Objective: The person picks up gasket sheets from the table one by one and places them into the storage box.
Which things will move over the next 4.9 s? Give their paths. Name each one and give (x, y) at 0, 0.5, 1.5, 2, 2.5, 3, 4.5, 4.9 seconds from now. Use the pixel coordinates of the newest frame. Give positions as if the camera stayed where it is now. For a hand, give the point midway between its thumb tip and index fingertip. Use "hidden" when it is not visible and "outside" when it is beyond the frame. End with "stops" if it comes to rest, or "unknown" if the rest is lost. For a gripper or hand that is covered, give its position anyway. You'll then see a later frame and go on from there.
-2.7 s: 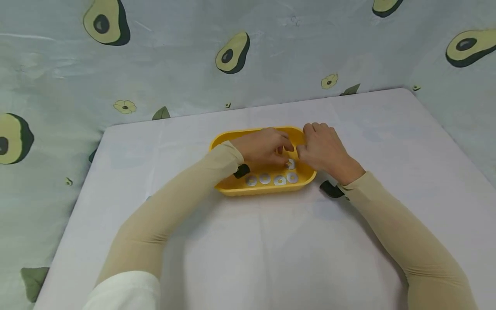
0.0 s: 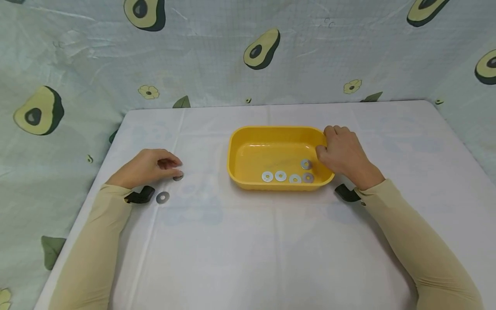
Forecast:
silver metal washer: (177, 177) (179, 173) (182, 174) (181, 175) (185, 175) (189, 161) (262, 128) (281, 133)
left hand: (178, 171) (176, 175) (181, 175) (182, 178) (184, 176) (188, 163) (261, 132) (281, 136)

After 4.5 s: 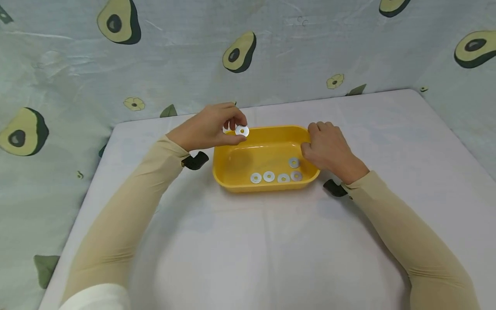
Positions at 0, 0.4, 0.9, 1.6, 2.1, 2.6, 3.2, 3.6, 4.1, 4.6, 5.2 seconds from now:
silver metal washer: (242, 131) (262, 134) (278, 147) (280, 162) (280, 164) stops
left hand: (241, 135) (261, 137) (277, 150) (280, 163) (280, 166) (271, 156) (223, 152) (192, 160) (182, 176) (173, 190) (155, 204)

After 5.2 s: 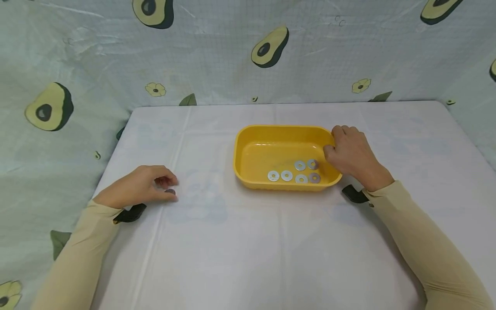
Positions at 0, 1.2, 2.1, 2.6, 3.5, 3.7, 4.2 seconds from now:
silver metal washer: (170, 193) (185, 182) (186, 185) (187, 185) (187, 187) (188, 188) (193, 183)
left hand: (174, 193) (181, 185) (183, 186) (186, 187) (187, 191) (188, 192) (190, 185)

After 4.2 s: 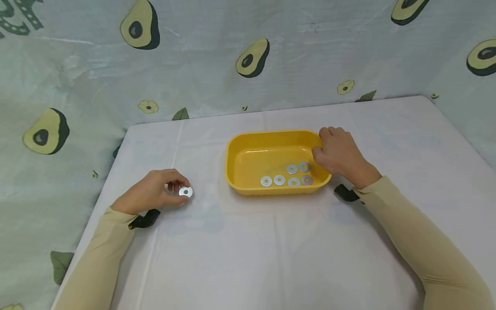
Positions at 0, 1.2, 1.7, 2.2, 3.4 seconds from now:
silver metal washer: (185, 192) (204, 173) (228, 162) (254, 152) (279, 166)
left hand: (184, 195) (203, 177) (227, 165) (254, 155) (277, 168)

